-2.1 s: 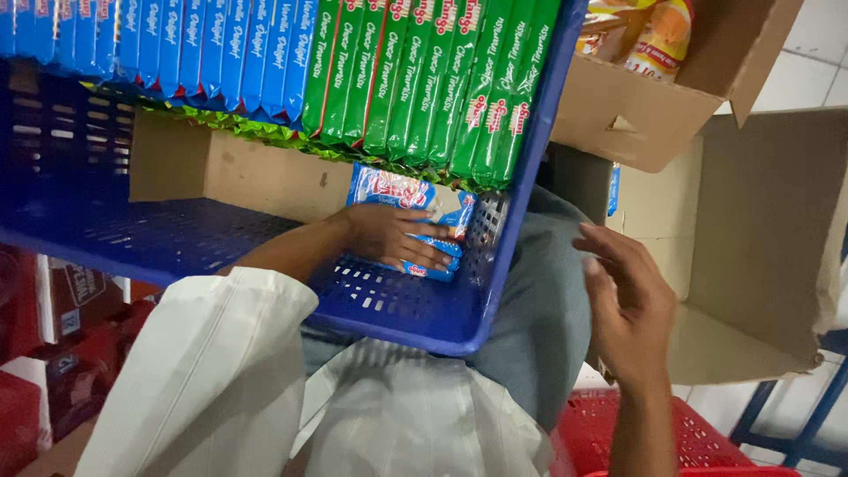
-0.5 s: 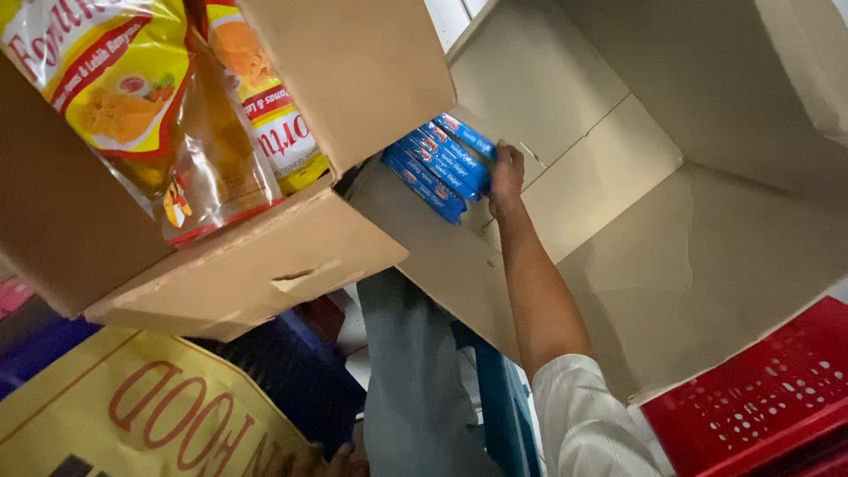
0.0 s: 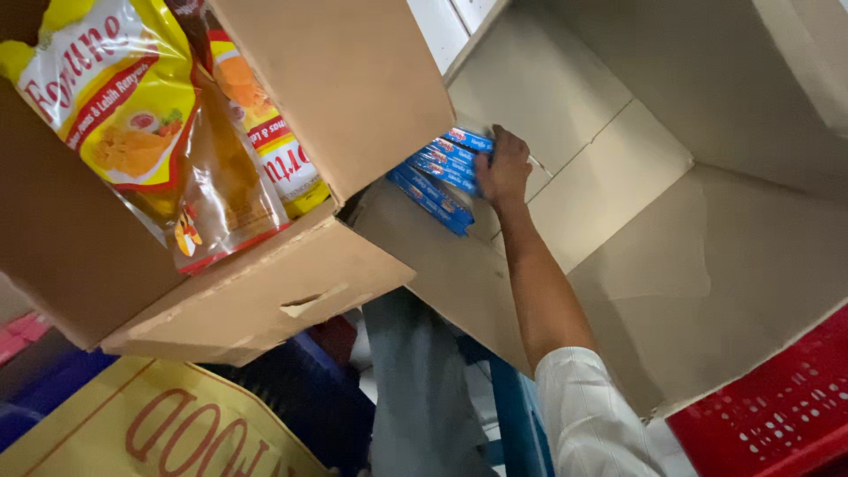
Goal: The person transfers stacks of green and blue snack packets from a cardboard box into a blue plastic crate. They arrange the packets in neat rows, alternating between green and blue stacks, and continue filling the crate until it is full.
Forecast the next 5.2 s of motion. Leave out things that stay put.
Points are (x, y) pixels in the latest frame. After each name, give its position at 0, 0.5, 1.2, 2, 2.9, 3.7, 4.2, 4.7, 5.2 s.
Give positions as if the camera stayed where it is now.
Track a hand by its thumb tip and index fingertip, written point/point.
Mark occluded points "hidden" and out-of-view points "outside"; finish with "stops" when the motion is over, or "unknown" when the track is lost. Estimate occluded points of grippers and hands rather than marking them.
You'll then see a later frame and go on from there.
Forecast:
blue Tango wafer packet: (466, 139) (482, 138) (516, 419) outside outside outside outside (255, 459) (241, 473)
right hand: (481, 155)/(493, 127) (505, 167)/(515, 161) (531, 470)/(549, 440) outside outside outside outside (320, 467)/(319, 451) (291, 459)/(293, 460)

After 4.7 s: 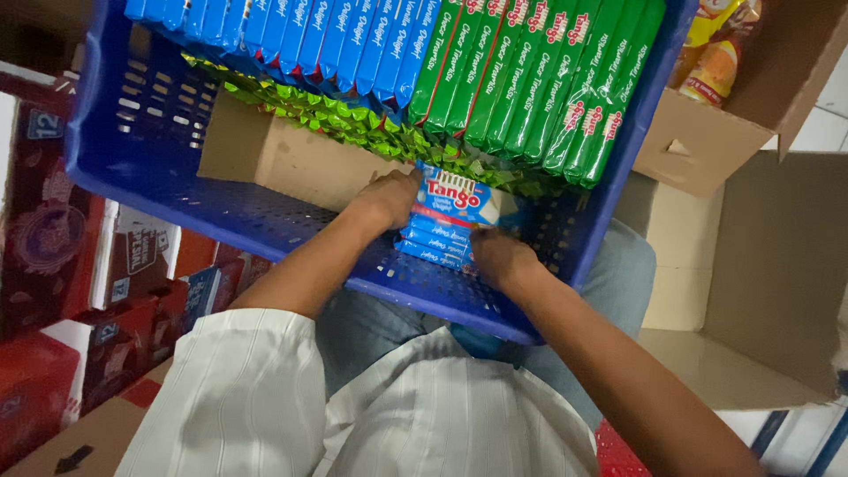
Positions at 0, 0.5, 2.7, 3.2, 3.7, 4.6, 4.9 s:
blue Tango wafer packet: hidden hidden (608, 195) (611, 198) (683, 227) (504, 271) (460, 223)
right hand: (482, 246)/(479, 239) (484, 222)/(484, 224) (605, 221)/(612, 220) (610, 225)/(616, 219) (680, 246)/(681, 244) (559, 313)/(543, 282) (509, 259)/(517, 211)

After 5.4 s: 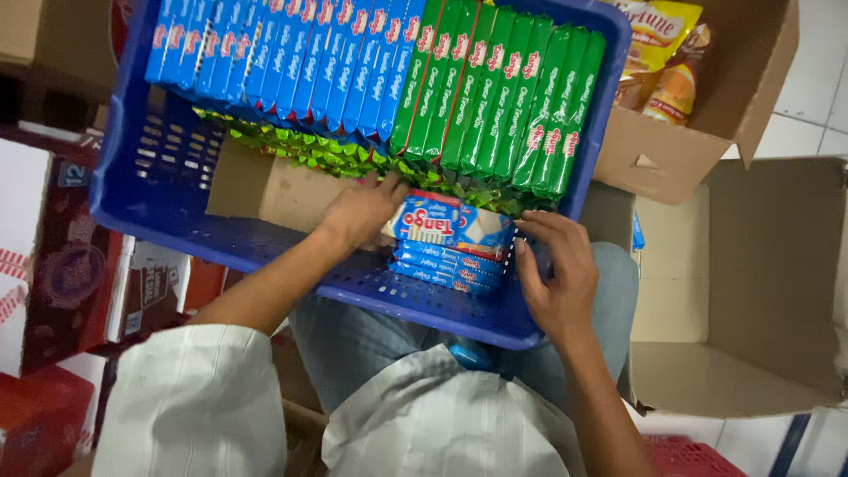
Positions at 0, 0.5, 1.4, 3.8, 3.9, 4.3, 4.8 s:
blue Tango wafer packet: (450, 223) (464, 239) (463, 234) hidden hidden (527, 226) hidden
blue Tango wafer packet: hidden hidden hidden (606, 239) (623, 245) (701, 255) (496, 245)
left hand: (386, 246)/(399, 193) (434, 263)/(467, 218) (453, 293)/(490, 256) unknown
right hand: (517, 242)/(517, 225) (527, 240)/(520, 233) (532, 242)/(524, 235) (607, 255)/(610, 252) (626, 258)/(627, 256) (702, 284)/(705, 273) (556, 303)/(550, 272)

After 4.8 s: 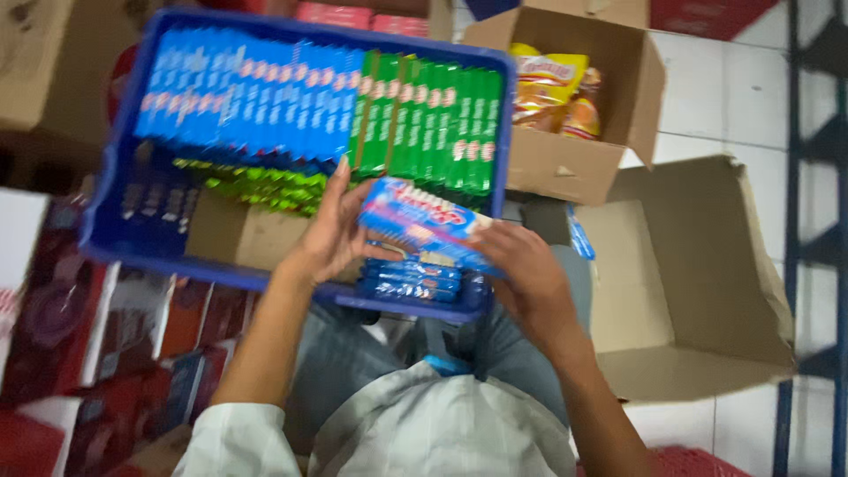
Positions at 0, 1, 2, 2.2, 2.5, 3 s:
blue Tango wafer packet: (431, 225) (404, 239) (421, 241) (419, 246) stops
left hand: (344, 163)/(395, 183) (374, 237)/(350, 232) (412, 273)/(418, 248) (423, 270)/(434, 250) (428, 259)/(433, 250) (432, 267)/(435, 254)
right hand: (487, 270)/(475, 241) (456, 255)/(454, 244) (469, 246)/(462, 240) stops

